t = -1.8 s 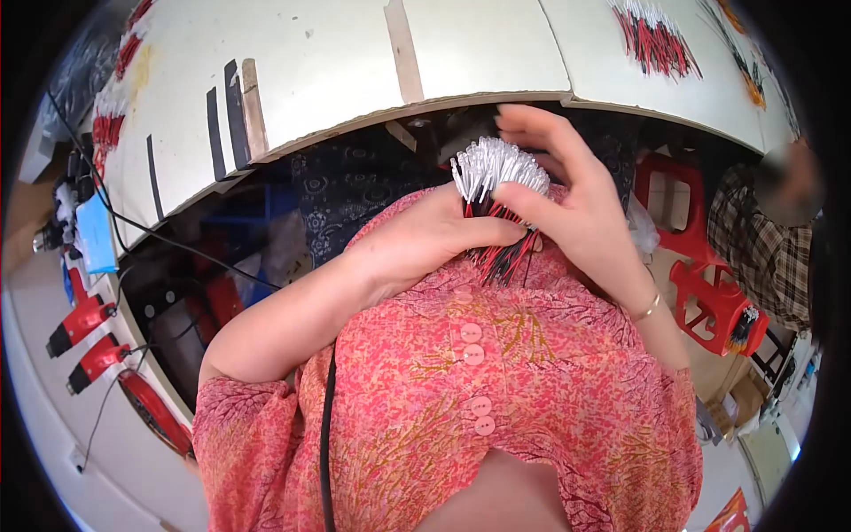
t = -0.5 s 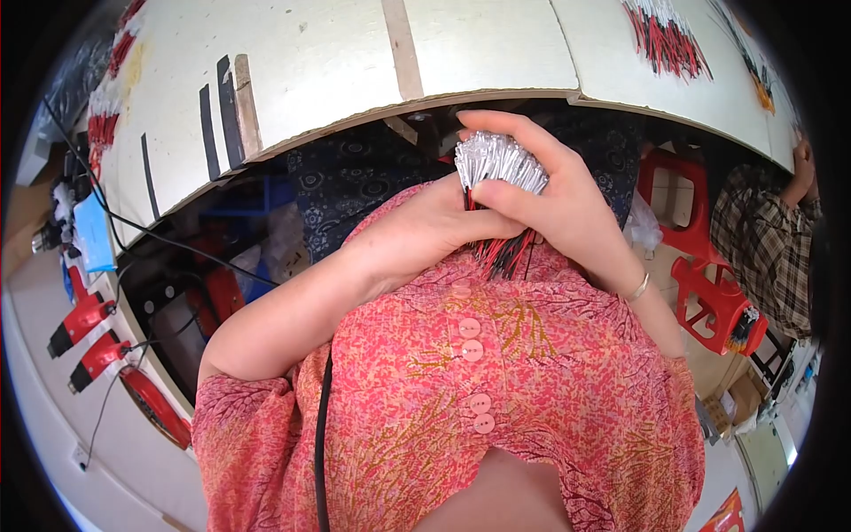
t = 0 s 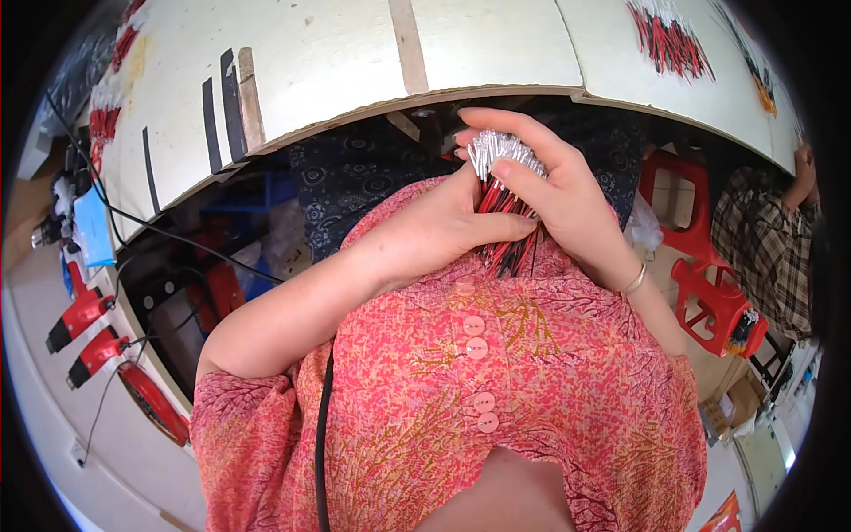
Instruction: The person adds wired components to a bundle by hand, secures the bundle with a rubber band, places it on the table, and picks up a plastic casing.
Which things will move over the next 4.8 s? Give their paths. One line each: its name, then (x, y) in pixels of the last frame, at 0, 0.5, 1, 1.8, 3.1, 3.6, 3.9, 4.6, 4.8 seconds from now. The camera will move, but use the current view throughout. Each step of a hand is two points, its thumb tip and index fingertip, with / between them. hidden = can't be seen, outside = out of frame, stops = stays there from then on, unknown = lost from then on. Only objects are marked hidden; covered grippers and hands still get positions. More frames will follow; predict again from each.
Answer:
left hand: (534, 223)/(529, 183) (532, 223)/(526, 175) (532, 225)/(530, 183) (534, 229)/(529, 184) (524, 213)/(530, 190) (528, 207)/(532, 188) (540, 216)/(540, 198) stops
right hand: (501, 164)/(469, 119) (504, 164)/(470, 118) (499, 165)/(473, 123) (508, 151)/(474, 116) (596, 112)/(492, 108) (559, 128)/(496, 112) (552, 123)/(486, 113) (508, 168)/(487, 101) (485, 162)/(474, 122)

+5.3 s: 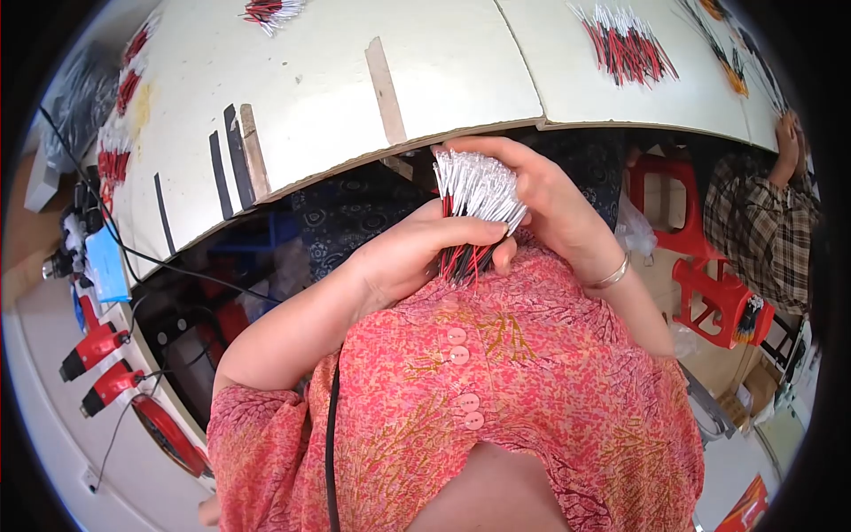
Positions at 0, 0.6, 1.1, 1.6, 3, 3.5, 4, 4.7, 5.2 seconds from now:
left hand: (502, 225)/(511, 231) (504, 229)/(513, 232) (501, 229)/(512, 230) (501, 218)/(513, 220) (496, 222)/(510, 220) (496, 218)/(500, 220) (495, 215)/(501, 216) (503, 227)/(503, 232) (501, 221)/(505, 223)
right hand: (506, 179)/(457, 155) (470, 194)/(461, 141) (470, 193)/(444, 154) (525, 139)/(476, 148) (508, 153)/(478, 140) (513, 160)/(498, 134) (518, 168)/(516, 145) (502, 169)/(513, 165) (505, 168)/(507, 168)

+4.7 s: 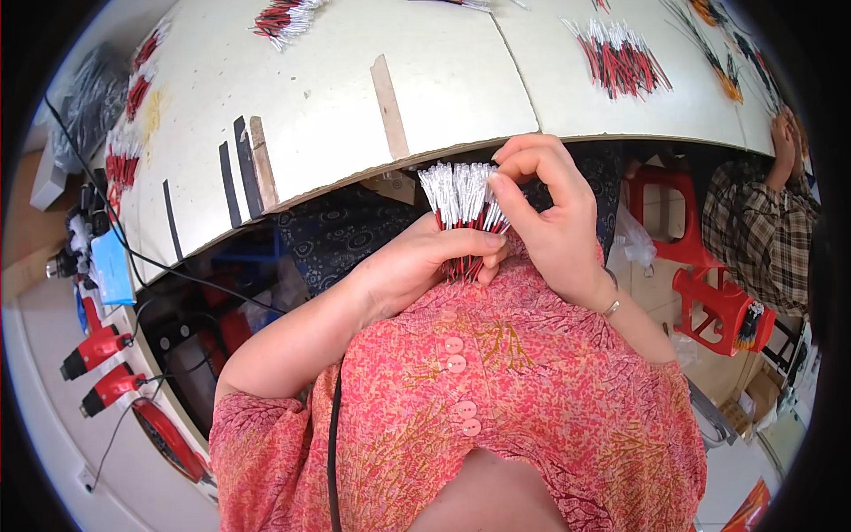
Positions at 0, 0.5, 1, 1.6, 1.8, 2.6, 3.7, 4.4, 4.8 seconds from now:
single white-tipped wire component: hidden hidden hidden hidden (491, 213) (506, 187) hidden hidden hidden
left hand: (500, 238)/(500, 243) (499, 232)/(503, 235) (496, 228)/(500, 234) (488, 224)/(494, 237) (491, 226)/(498, 237) (503, 230)/(503, 235) (491, 228)/(510, 226) (494, 232)/(497, 237) (496, 235)/(500, 240)
right hand: (499, 182)/(510, 178) (503, 182)/(505, 182) (502, 183)/(505, 181) (498, 217)/(506, 205) (505, 209)/(517, 198) (526, 175)/(533, 167) (598, 17)/(604, 13) (500, 185)/(508, 176) (501, 179)/(510, 174)

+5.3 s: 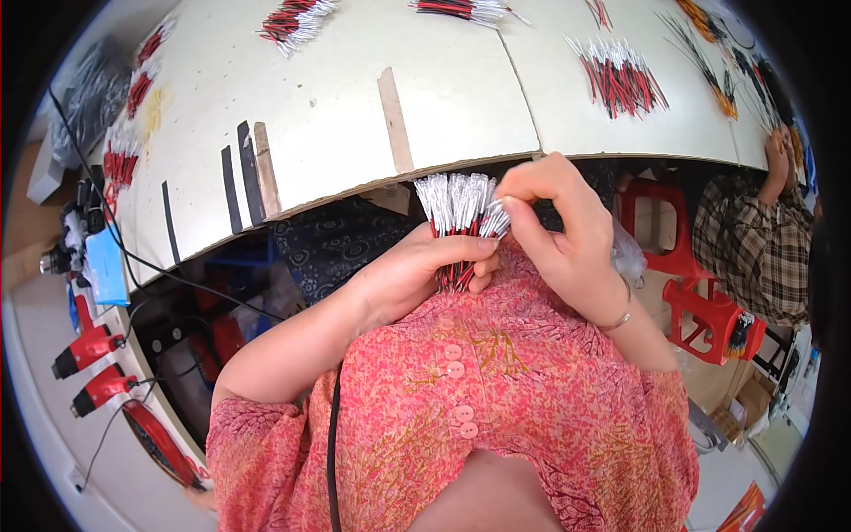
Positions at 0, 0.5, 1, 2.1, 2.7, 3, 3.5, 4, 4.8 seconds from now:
bundle of red and black wires with white tips: (457, 229) (461, 232) (459, 232) (462, 261) (332, 218) (233, 151) (145, 154) (129, 216) (132, 182)
single white-tipped wire component: (492, 217) (635, 104) hidden hidden hidden hidden hidden hidden hidden
yellow rubber band: hidden hidden hidden hidden hidden hidden hidden (153, 92) (146, 152)
left hand: (493, 243)/(498, 246) (495, 249)/(497, 255) (493, 249)/(508, 241) (497, 292)/(499, 277) (387, 199)/(388, 184) (246, 133)/(260, 120) (130, 132)/(147, 106) (117, 200)/(123, 190) (128, 158)/(138, 150)
right hand: (509, 198)/(517, 193) (650, 59)/(643, 58) (623, 61)/(612, 46) (451, 262)/(436, 237) (293, 262)/(238, 177) (132, 55)/(177, 39) (106, 108)/(134, 71) (150, 83)/(159, 78) (152, 146)/(155, 136)

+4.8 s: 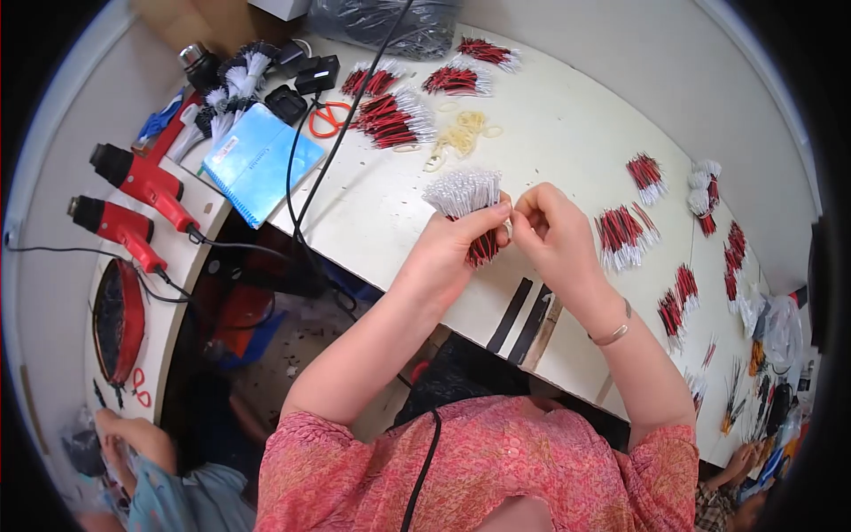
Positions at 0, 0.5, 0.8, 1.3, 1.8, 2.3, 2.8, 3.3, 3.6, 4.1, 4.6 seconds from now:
bundle of red and black wires with white tips: (471, 214) (526, 258) (532, 271) (586, 334) (596, 312) (617, 316) (621, 334) (622, 322) (650, 319) (671, 339) (649, 319)
yellow rubber band: (511, 218) (577, 260) (584, 310) (631, 341) (645, 355) (615, 345) (650, 375) (631, 346) (651, 327) hidden hidden
left hand: (505, 205)/(505, 203) (565, 260)/(567, 256) (571, 289)/(566, 282) (582, 339)/(605, 317) (629, 336)/(619, 334) (626, 337)/(616, 336) (637, 368)/(630, 357) (641, 347)/(634, 345) (653, 355)/(649, 329) (657, 356)/(677, 312) (670, 338)/(669, 275)
right hand: (516, 220)/(527, 218) (601, 236)/(592, 252) (608, 323)/(608, 329) (659, 412)/(646, 320) (709, 347)/(692, 353) (603, 445)/(631, 380) (712, 357)/(693, 370) (617, 415)/(649, 374) (660, 373)/(685, 341) (670, 347)/(663, 323) (648, 341)/(651, 340)

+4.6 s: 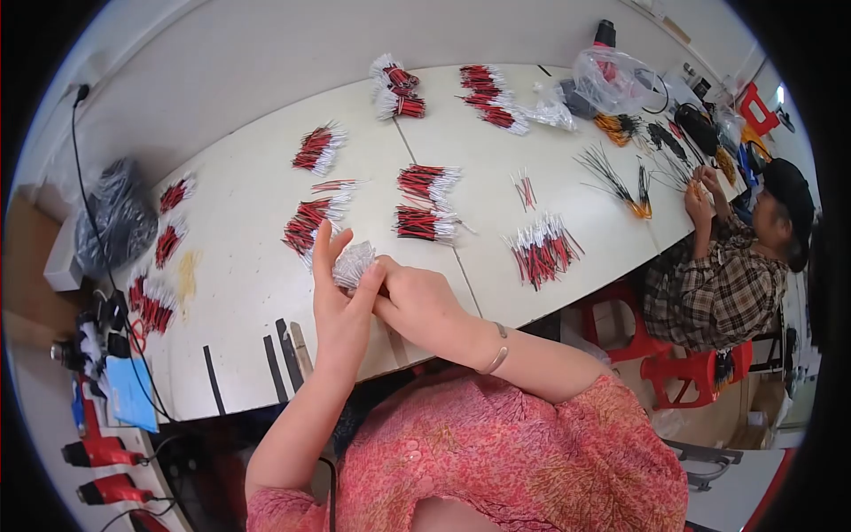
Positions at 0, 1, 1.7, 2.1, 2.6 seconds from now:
bundle of red and black wires with white tips: (358, 270) (397, 111) (362, 134) stops
black plastic casing: (117, 344) (117, 344) (117, 344) (115, 346) (86, 344)
left hand: (376, 267)/(329, 226) (244, 373)/(233, 346) (102, 378)/(102, 374) (128, 355)/(124, 354) (114, 362)/(105, 364)
right hand: (362, 291)/(382, 279) (407, 128)/(407, 103) (356, 265)/(341, 248) (328, 316)/(314, 302) (225, 337)/(203, 302)

